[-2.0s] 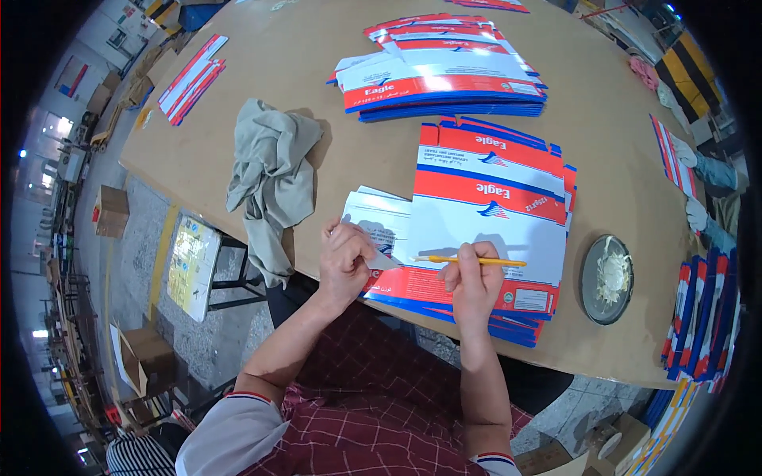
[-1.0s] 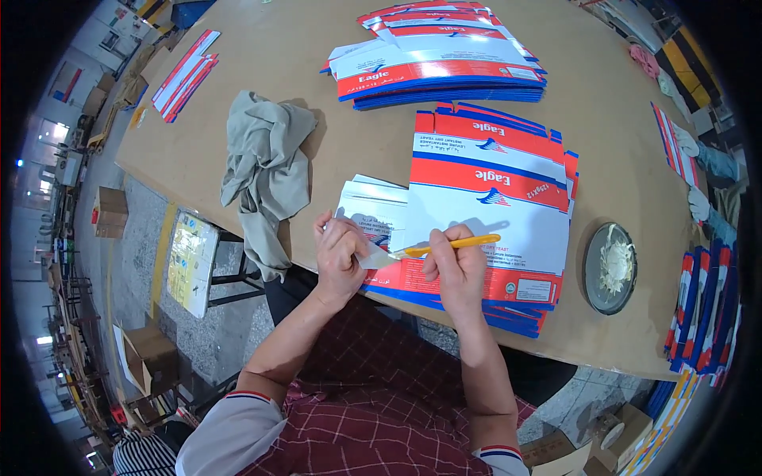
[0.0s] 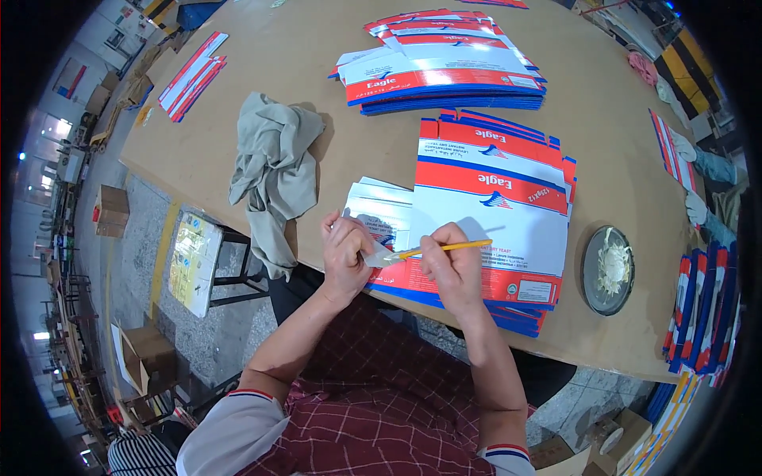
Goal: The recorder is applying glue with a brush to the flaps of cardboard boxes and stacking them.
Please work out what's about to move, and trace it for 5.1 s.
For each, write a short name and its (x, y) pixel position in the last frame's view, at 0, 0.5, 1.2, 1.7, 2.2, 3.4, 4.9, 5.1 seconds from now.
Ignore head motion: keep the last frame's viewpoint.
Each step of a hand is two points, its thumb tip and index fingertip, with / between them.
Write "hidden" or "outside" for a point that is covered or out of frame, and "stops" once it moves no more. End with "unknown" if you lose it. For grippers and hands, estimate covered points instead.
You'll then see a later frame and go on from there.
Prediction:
yellow glue brush: (439, 249) (441, 256) (428, 245) (429, 242) (444, 238) (456, 232) (520, 255) (524, 271)
left hand: (375, 244)/(363, 251) (377, 244)/(364, 252) (378, 244)/(364, 252) (378, 244)/(364, 253) (377, 244)/(362, 255) (374, 241)/(364, 248) (378, 106)/(377, 84) (366, 116)/(377, 85)
right hand: (428, 241)/(433, 255) (417, 250)/(426, 258) (409, 240)/(420, 249) (408, 238)/(419, 248) (426, 232)/(431, 246) (441, 224)/(444, 241) (537, 239)/(528, 262) (549, 250)/(541, 274)

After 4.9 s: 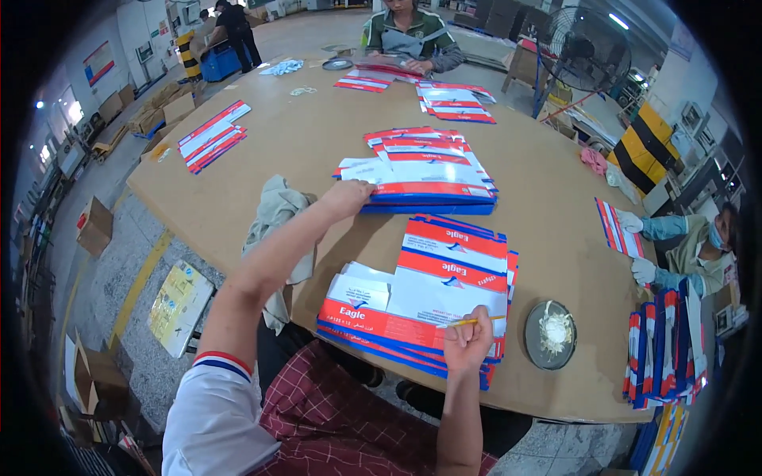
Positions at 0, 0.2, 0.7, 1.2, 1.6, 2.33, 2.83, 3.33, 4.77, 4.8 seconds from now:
yellow glue brush: (472, 321) (474, 328) (449, 302) (442, 313) (424, 329) (416, 334) (419, 335) (428, 320) stops
flat Eagle carton: (429, 171) (430, 182) (441, 294) (440, 287) (440, 290) stops
left hand: (371, 205)/(372, 188) (366, 212)/(377, 191) (360, 315)/(369, 298) (355, 312)/(363, 308) (354, 319)/(356, 323) stops
right hand: (485, 309)/(478, 325) (492, 312)/(486, 330) (459, 293)/(454, 300) (446, 301)/(444, 313) (414, 321)/(417, 330) (407, 326)/(412, 334) (404, 326)/(408, 334) (417, 313)/(419, 324) (416, 306)/(415, 320) (418, 306)/(417, 319)

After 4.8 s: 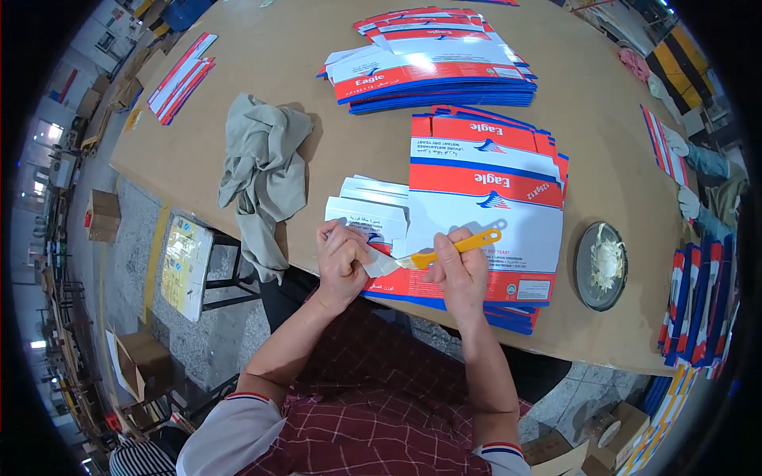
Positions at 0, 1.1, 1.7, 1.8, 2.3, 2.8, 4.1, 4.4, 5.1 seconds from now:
yellow glue brush: (451, 249) (479, 238) (484, 228) (486, 225) (492, 219) (490, 218) (500, 230) (519, 249) (476, 230)
grey-green cloth: (264, 170) (264, 170) (264, 170) (264, 170) (264, 170) (272, 192) (282, 172) stops
flat Eagle carton: (433, 54) (433, 54) (433, 54) (433, 54) (433, 54) (433, 54) (442, 51) (462, 184) (471, 203)
left hand: (358, 253)/(361, 261) (407, 309)/(397, 249) (394, 306)/(395, 257) (379, 295)/(379, 250) (377, 113)/(365, 73) (280, 150)/(277, 120) (361, 96)/(362, 81) (348, 246)/(369, 217) (361, 229)/(377, 203)
right hand: (441, 236)/(441, 253) (492, 222)/(482, 233) (499, 214)/(491, 220) (502, 213)/(493, 217) (508, 205)/(497, 210) (509, 207)/(498, 214) (518, 221)/(509, 225) (547, 236)/(530, 252) (492, 220)/(484, 225)

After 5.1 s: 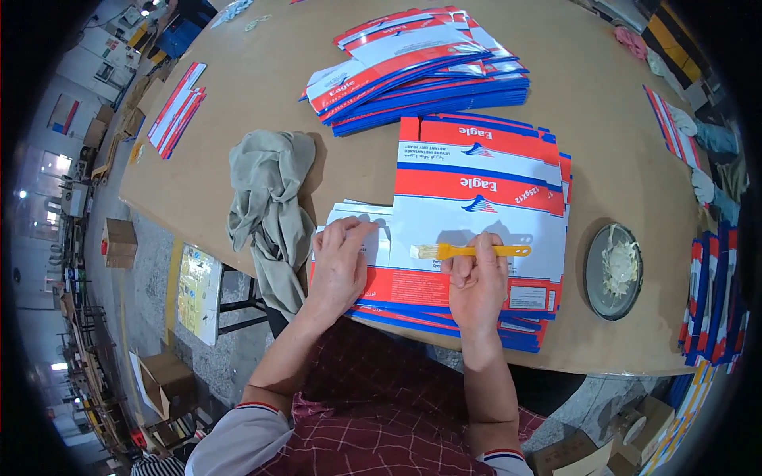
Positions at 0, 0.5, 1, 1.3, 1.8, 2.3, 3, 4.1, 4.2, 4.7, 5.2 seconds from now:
yellow glue brush: (472, 251) (454, 258) (440, 257) (440, 261) (439, 265) (431, 273) (444, 268) (441, 254) (439, 252) (473, 239) (486, 233)
left hand: (356, 255)/(369, 228) (347, 265)/(357, 261) (346, 265)/(357, 263) (345, 265)/(357, 263) (347, 267)/(357, 263) (347, 264)/(357, 263) (348, 265)/(357, 263) (346, 265)/(357, 261) (346, 265)/(357, 261) (343, 256)/(351, 247) (383, 211)/(383, 193)
right hand: (488, 239)/(480, 245) (447, 244)/(441, 261) (427, 246)/(426, 258) (426, 252)/(426, 264) (421, 258)/(426, 267) (419, 269)/(423, 276) (429, 260)/(432, 271) (428, 241)/(427, 261) (429, 239)/(428, 259) (492, 224)/(478, 229) (506, 220)/(494, 225)

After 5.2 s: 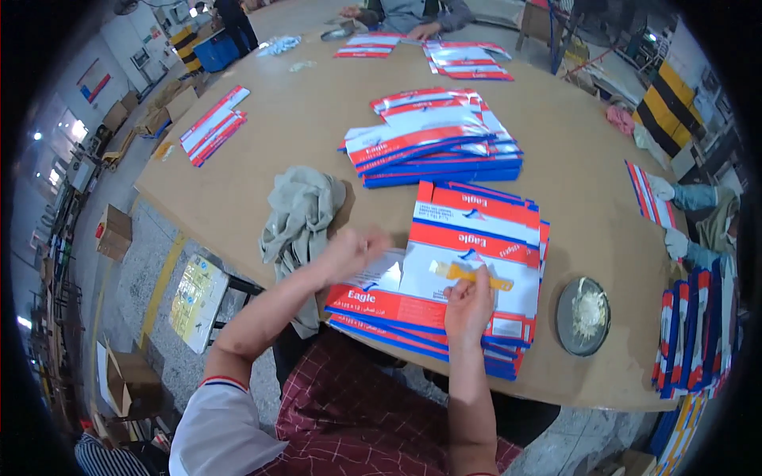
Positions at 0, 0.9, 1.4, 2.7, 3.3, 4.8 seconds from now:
yellow glue brush: (472, 276) (464, 292) (492, 294) (469, 287) (468, 287) (441, 325)
flat Eagle carton: (420, 121) (396, 122) (449, 261) (462, 268) stops
left hand: (391, 252)/(391, 239) (341, 174)/(343, 167) (322, 280)/(330, 273) (373, 280)/(393, 261) (373, 283)/(389, 264) (376, 300)/(368, 303)
right hand: (488, 266)/(479, 270) (477, 278)/(471, 283) (512, 281)/(499, 287) (482, 276)/(474, 281) (482, 274)/(474, 285) (432, 318)/(437, 324)

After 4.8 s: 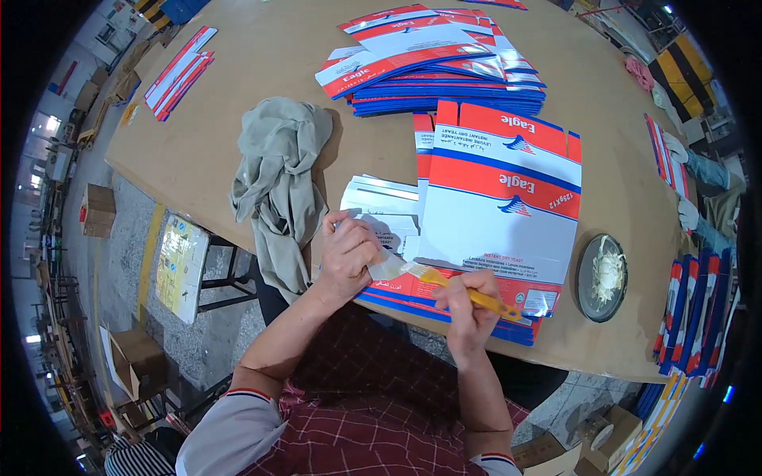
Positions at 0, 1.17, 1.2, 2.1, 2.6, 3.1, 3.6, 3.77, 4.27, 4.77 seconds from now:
yellow glue brush: (462, 290) (436, 290) (437, 290) (459, 270) (469, 263) (468, 265) (481, 260) (490, 254) (493, 245) (492, 237)
right hand: (452, 281)/(457, 289) (418, 281)/(431, 286) (419, 282)/(432, 287) (454, 259)/(455, 274) (467, 249)/(461, 266) (461, 251)/(458, 268) (479, 244)/(474, 261) (502, 239)/(493, 253) (508, 232)/(502, 236) (508, 223)/(501, 227)

